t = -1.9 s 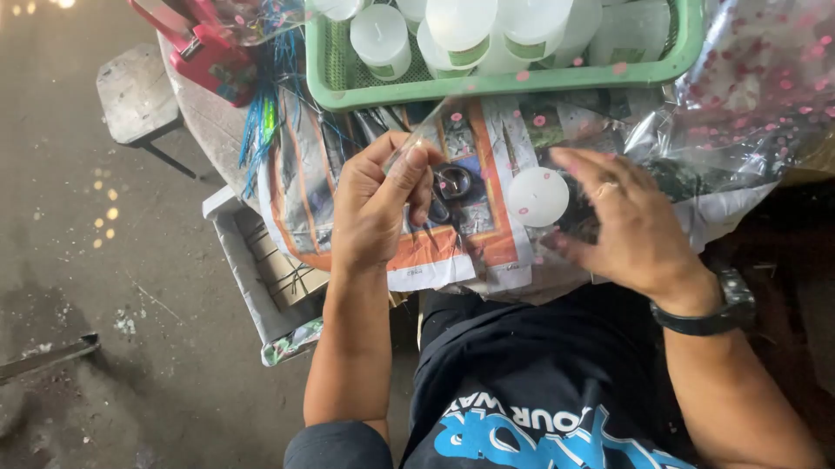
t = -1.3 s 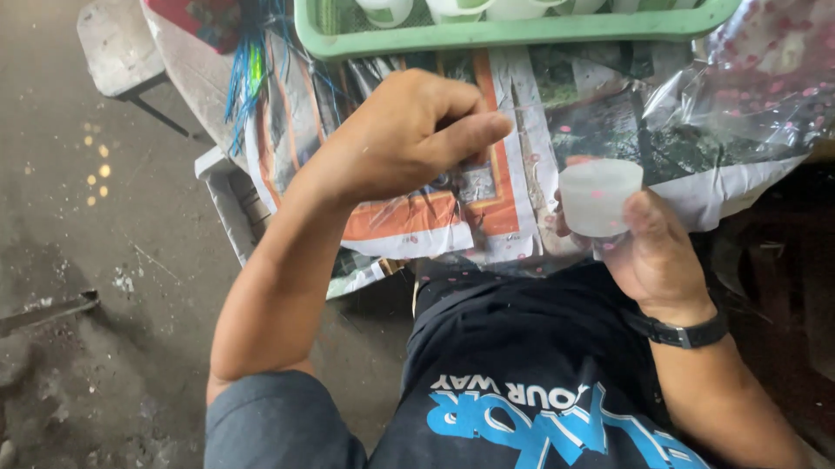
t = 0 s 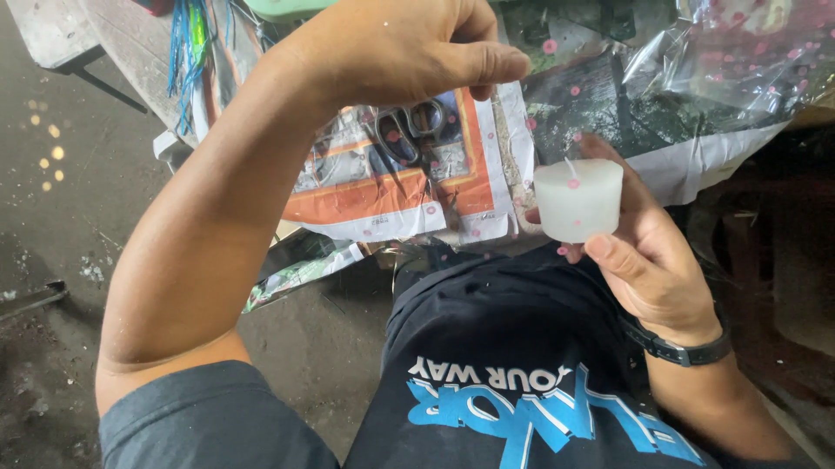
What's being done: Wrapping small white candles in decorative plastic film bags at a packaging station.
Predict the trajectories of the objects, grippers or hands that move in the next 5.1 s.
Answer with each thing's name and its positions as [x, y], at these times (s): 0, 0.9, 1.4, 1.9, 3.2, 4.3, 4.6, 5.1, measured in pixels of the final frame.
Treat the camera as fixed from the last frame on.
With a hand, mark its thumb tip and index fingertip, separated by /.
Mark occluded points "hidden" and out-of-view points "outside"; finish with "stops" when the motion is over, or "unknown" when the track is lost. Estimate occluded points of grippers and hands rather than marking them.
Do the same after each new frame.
small white candle: [578, 199] [579, 207] [584, 210] [582, 208] [566, 231] [768, 304] [784, 275] [720, 264]
clear plastic film with pink dots: [561, 141] [562, 145] [544, 157] [559, 174] [535, 286] [726, 306] [726, 306] [667, 190]
left hand: [525, 66]/[472, 99] [508, 67]/[476, 62] unknown
right hand: [591, 239]/[588, 139] [602, 245]/[580, 152] [602, 248]/[579, 161] [602, 238]/[577, 159] [573, 269]/[544, 177] [732, 189]/[625, 230] [743, 364]/[816, 184] [726, 348]/[724, 180]

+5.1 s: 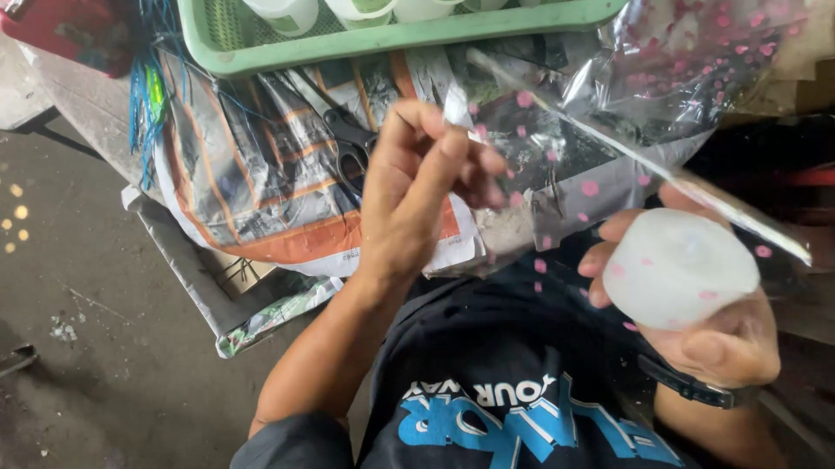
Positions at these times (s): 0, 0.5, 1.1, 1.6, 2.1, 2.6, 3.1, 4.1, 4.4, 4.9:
small white candle: [678, 270] [614, 252] [577, 241] [600, 230] [641, 194] [644, 190] [625, 184] [623, 171] [620, 168] [609, 174]
clear plastic film with pink dots: [620, 208] [595, 174] [647, 163] [685, 140] [704, 104] [687, 93] [665, 84] [651, 83] [646, 74] [624, 86]
left hand: [458, 135]/[453, 144] [517, 102]/[464, 34] [576, 117]/[547, 49] [620, 179]/[595, 119] [606, 226]/[588, 173] [596, 211]/[573, 211] [598, 202]/[564, 206] [471, 155]/[469, 163] [593, 190]/[568, 188] [579, 192]/[557, 201]
right hand: [695, 349]/[672, 191] [679, 277]/[585, 199] [629, 264]/[574, 191] [593, 277]/[567, 178] [643, 225]/[635, 150] [662, 215]/[635, 144] [675, 214]/[617, 141] [631, 195]/[612, 129] [612, 206]/[637, 123] [651, 187]/[610, 130]

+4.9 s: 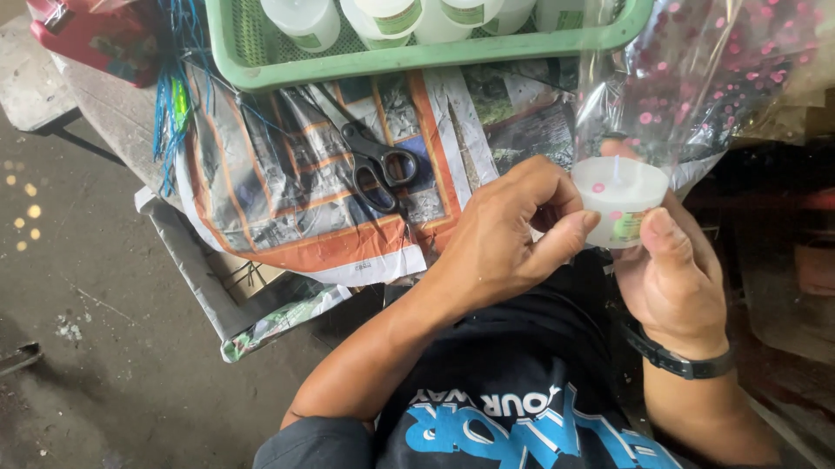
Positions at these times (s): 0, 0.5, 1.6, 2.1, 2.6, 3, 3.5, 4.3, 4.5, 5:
small white candle: [617, 201] [617, 206] [652, 215] [638, 209] [628, 201] [642, 203] [663, 222] [601, 226] [561, 207] [530, 197]
clear plastic film with pink dots: [633, 117] [627, 118] [658, 120] [649, 116] [640, 106] [658, 101] [678, 117] [558, 165] [539, 189] [522, 181]
left hand: [588, 219]/[566, 227] [598, 218]/[571, 220] outside/[36, 48] [82, 39]/[115, 58] [331, 175]/[360, 198] [625, 241]/[570, 237] [655, 271]/[572, 230] [581, 246]/[614, 190] [563, 252]/[560, 160] [529, 224]/[503, 167]
right hand: [658, 215]/[618, 156] [665, 213]/[605, 174] [645, 248]/[638, 191] [636, 238]/[625, 184] [630, 230]/[613, 162] [630, 242]/[634, 157] [675, 273]/[651, 174] [679, 267]/[611, 175] [579, 270]/[583, 194] [521, 231]/[552, 160]

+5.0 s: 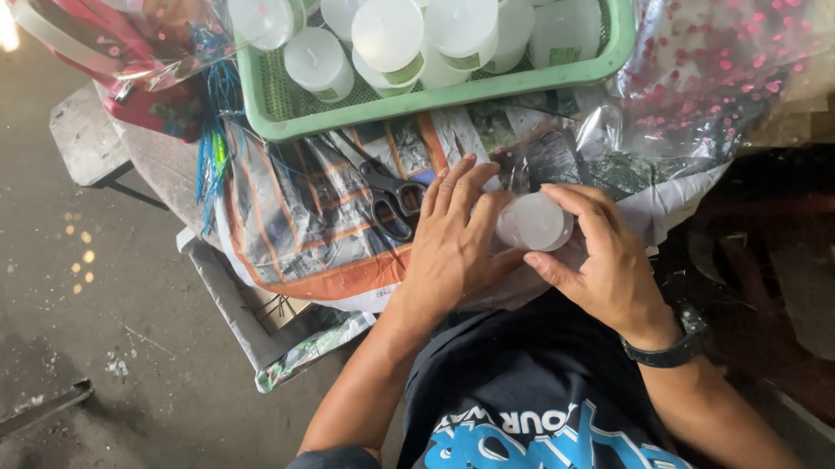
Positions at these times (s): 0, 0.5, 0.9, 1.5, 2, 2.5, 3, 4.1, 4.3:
left hand: [536, 248]/[507, 196] [529, 245]/[512, 189] [545, 237]/[494, 205] [33, 76]/[27, 92] [81, 60]/[101, 98] [113, 174]/[127, 176] [516, 267]/[534, 264] [538, 232]/[542, 225] [541, 230]/[543, 225]
right hand: [527, 256]/[551, 188] [526, 249]/[544, 183] [531, 244]/[544, 181] [528, 246]/[538, 189] [527, 246]/[540, 189] [530, 249]/[544, 192] [517, 245]/[538, 176] [520, 241]/[537, 183] [518, 242]/[540, 184]

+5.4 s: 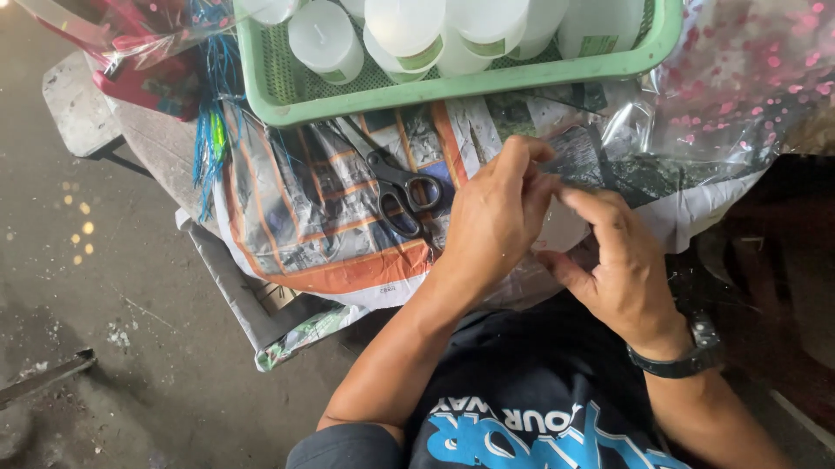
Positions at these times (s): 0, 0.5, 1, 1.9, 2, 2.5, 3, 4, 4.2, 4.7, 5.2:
small white candle: [558, 224] [561, 219] [558, 213] [540, 217] [540, 215] [548, 208] [557, 212] [560, 214] [560, 215] [548, 223] [554, 209]
clear plastic film with pink dots: [555, 211] [556, 208] [548, 199] [534, 202] [534, 201] [538, 201] [556, 202] [563, 204] [564, 205] [556, 209] [556, 195]
left hand: [551, 179]/[544, 154] [583, 293]/[563, 213] [492, 224]/[458, 164] [97, 75]/[126, 101] [114, 86]/[149, 104] [265, 180]/[288, 191] [544, 267]/[573, 254] [577, 245]/[574, 231] [577, 229]/[574, 221] [547, 162]/[548, 168] [570, 235]/[567, 229]
right hand: [527, 252]/[564, 184] [545, 242]/[558, 184] [528, 239]/[593, 180] [535, 247]/[569, 183] [534, 246]/[570, 182] [554, 246]/[577, 167] [557, 249]/[573, 173] [535, 244]/[564, 180] [539, 237]/[567, 183] [544, 247]/[565, 192] [543, 243]/[569, 192]

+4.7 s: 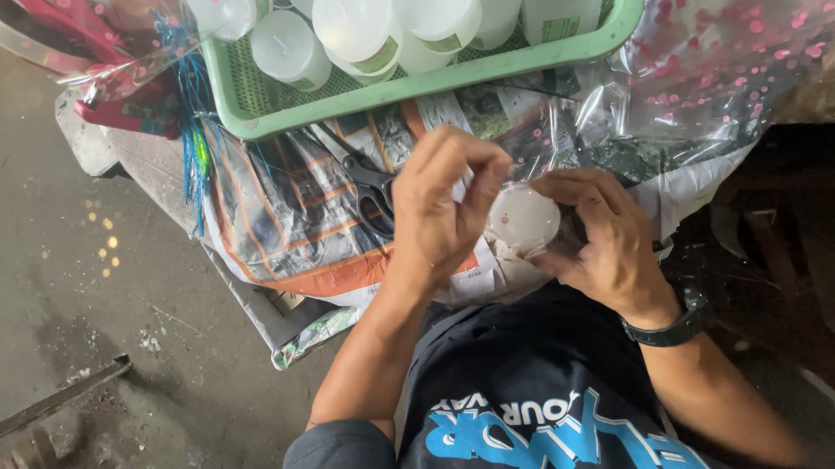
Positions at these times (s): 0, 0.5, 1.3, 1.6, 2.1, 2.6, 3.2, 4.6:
left hand: [507, 159]/[509, 165] [534, 232]/[534, 225] [535, 167]/[522, 155] [498, 156]/[499, 142] [566, 307]/[545, 236] [560, 278]/[521, 165] [289, 0]/outside [382, 60]/outside
right hand: [521, 242]/[538, 185] [517, 239]/[542, 185] [512, 243]/[543, 182] [520, 241]/[520, 182] [548, 220]/[516, 178] [517, 266]/[542, 185] [548, 231]/[550, 175] [545, 228]/[539, 189]

